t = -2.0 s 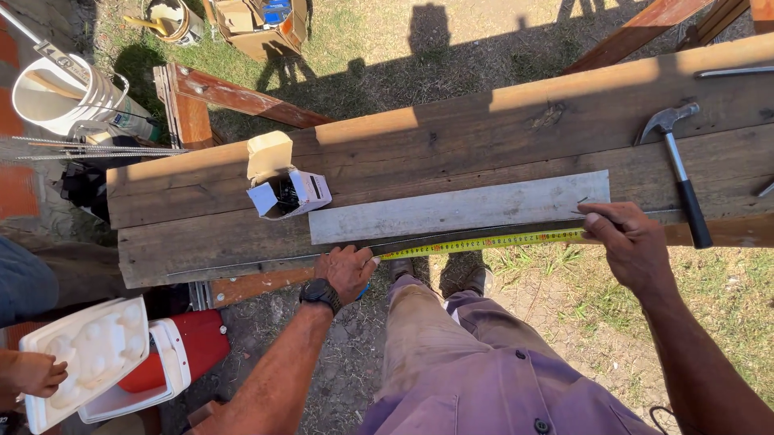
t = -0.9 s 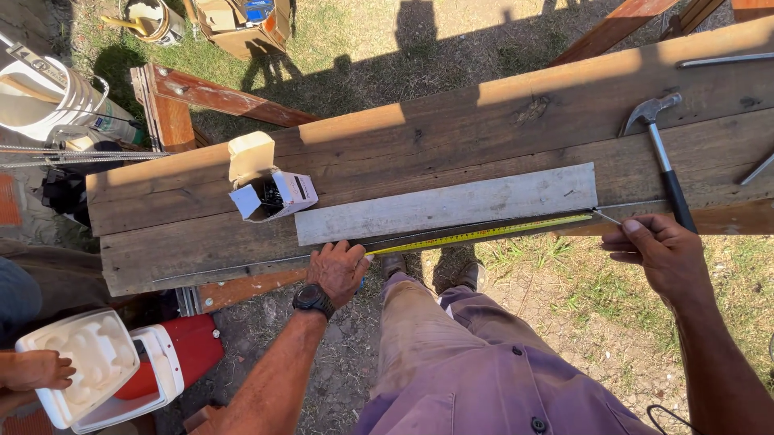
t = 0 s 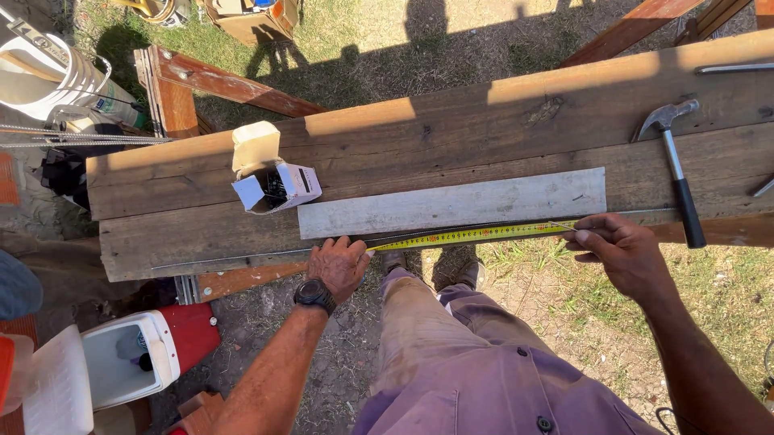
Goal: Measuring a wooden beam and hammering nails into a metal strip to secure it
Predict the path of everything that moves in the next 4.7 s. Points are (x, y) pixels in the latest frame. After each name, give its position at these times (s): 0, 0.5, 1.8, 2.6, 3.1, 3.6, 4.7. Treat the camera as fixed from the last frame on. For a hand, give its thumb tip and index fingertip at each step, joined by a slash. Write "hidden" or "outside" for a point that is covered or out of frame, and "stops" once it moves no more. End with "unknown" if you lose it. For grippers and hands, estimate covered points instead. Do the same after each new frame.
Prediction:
steel nail: (561, 226) hidden (610, 224) hidden hidden hidden hidden
right hand: (581, 235)/(575, 230) (522, 225)/(516, 215) (622, 237)/(618, 239) (515, 227)/(515, 214) (515, 228)/(516, 218) stops

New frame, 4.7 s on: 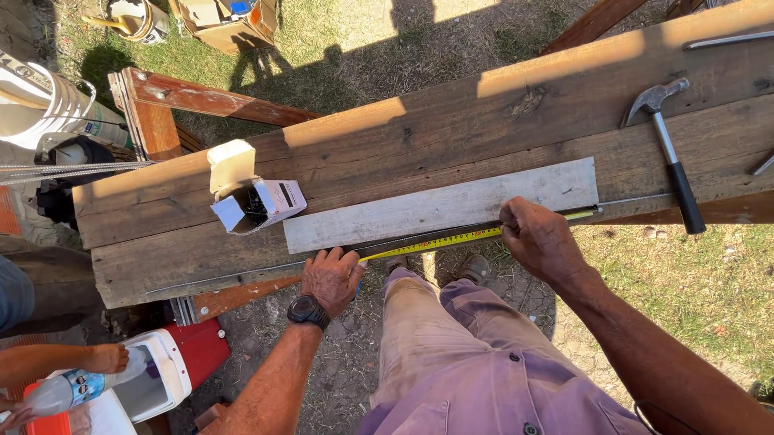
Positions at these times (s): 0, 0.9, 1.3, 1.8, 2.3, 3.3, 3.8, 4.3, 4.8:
blue tape measure: (354, 280) (355, 280) (354, 280) (355, 281) (355, 282) (347, 324) (296, 335) (303, 239) (375, 153)
left hand: (365, 262)/(354, 266) (366, 264)/(354, 266) (365, 263)/(355, 265) (364, 263)/(355, 264) (364, 263)/(354, 266) (368, 302)/(354, 305) (336, 330)/(301, 317) (335, 217)/(302, 205) (428, 146)/(414, 127)

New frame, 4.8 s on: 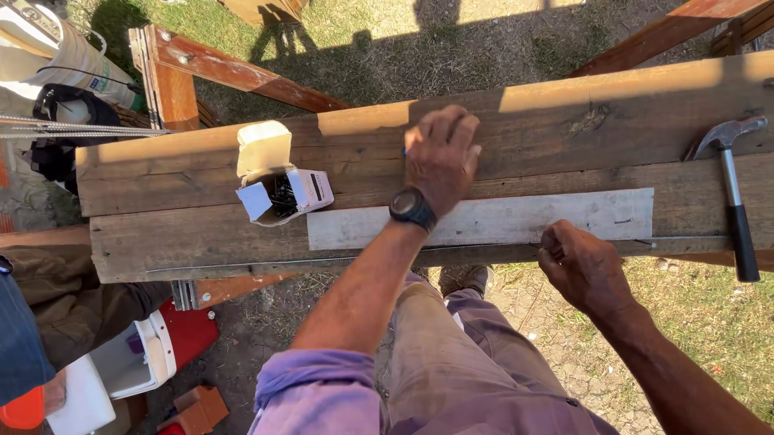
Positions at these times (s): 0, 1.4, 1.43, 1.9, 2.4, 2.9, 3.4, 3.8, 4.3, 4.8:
claw hammer with black grip: (732, 187) outside outside (578, 308) (593, 323) (586, 316) (587, 321) (576, 313) (620, 327) (585, 341)
left hand: (482, 153)/(473, 131) (537, 246)/(535, 249) (537, 247)/(535, 249) (530, 247)/(535, 248) (532, 245)/(535, 248) (537, 244)/(534, 247) (534, 246)/(534, 245) (536, 241)/(534, 244) (490, 268)/(489, 238) (415, 258)/(418, 209)
right hand: (539, 250)/(548, 244) (773, 283)/(764, 293) (757, 306)/(741, 312) (596, 346)/(596, 368) (601, 355)/(597, 374) (596, 347)/(593, 370) (599, 349)/(593, 376) (590, 344)/(591, 374) (623, 378)/(593, 367) (577, 388)/(563, 373)

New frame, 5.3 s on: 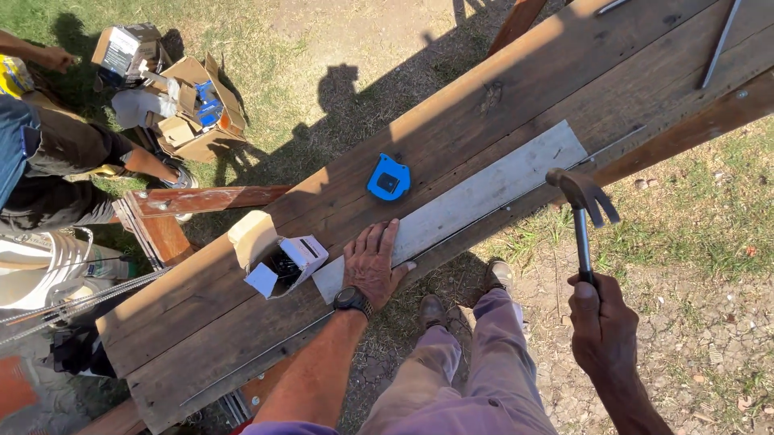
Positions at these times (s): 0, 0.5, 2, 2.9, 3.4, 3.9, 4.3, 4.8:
blue tape measure: (388, 179) (388, 179) (388, 179) (391, 180) (395, 210) (444, 360) (319, 365) (327, 359)
claw hammer with black grip: (582, 242) (568, 254) (577, 238) (540, 226) (483, 153) stops
left hand: (411, 261)/(395, 219) (411, 261)/(394, 219) (410, 260)/(392, 219) (418, 195)/(376, 163) (418, 232)/(393, 186) (477, 349)/(451, 346) (336, 342)/(333, 338) (340, 322)/(334, 316)
right hand: (582, 281)/(572, 280) (570, 290)/(564, 283) (570, 276)/(566, 283) (555, 272)/(555, 254) (484, 207)/(478, 208) (472, 356)/(471, 344) (599, 204)/(604, 191) (579, 166)/(586, 157)

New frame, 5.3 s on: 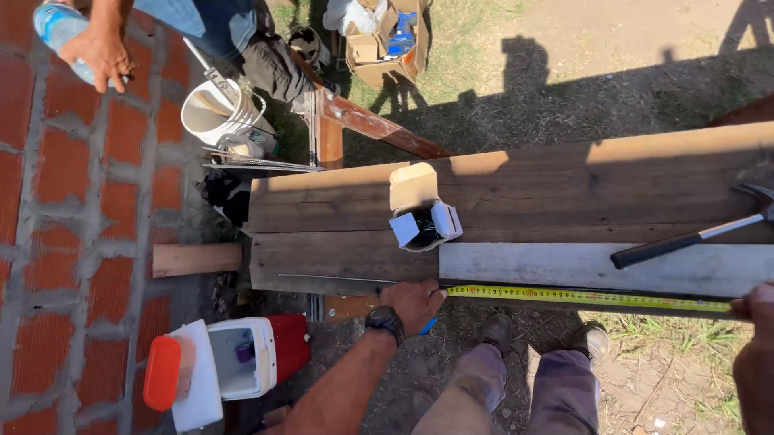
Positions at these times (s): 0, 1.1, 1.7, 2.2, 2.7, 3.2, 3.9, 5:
steel nail: hidden hidden (478, 215) (649, 339) (616, 373) (638, 344) (610, 300) (606, 299)
left hand: (444, 294)/(438, 287) (425, 294)/(430, 291) (437, 292)/(434, 295) (441, 295)/(432, 300) stops
right hand: (712, 281)/(704, 278) (433, 219)/(433, 228) (489, 226)/(497, 226) (661, 359)/(648, 316) (621, 380)/(618, 354) (657, 341)/(665, 338) (617, 306)/(625, 304) (613, 303)/(620, 303)

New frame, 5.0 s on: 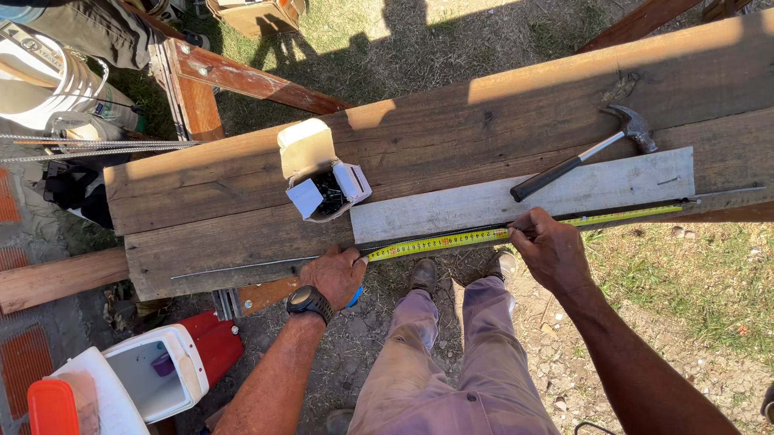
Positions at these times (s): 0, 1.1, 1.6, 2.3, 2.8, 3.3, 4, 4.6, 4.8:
blue tape measure: (352, 288) (265, 257) (252, 188) stops
claw hammer with black grip: (589, 152) (589, 152) (589, 152) (589, 152) (589, 152) (625, 154) (536, 294) (536, 292) (570, 294)
left hand: (361, 259)/(358, 255) (246, 219)/(255, 243) (381, 254)/(373, 247) (507, 227)/(496, 222) (508, 226)/(501, 225) (506, 226)/(505, 227) (504, 230)/(503, 230) (502, 229)/(501, 230) (502, 235)/(504, 222)
right hand: (514, 230)/(520, 228) (509, 231)/(517, 227) (506, 233)/(513, 233) (505, 234)/(506, 229) (532, 181)/(550, 190) (591, 170)/(601, 178) (542, 325)/(534, 337) (542, 322)/(535, 340) (566, 328)/(547, 341)

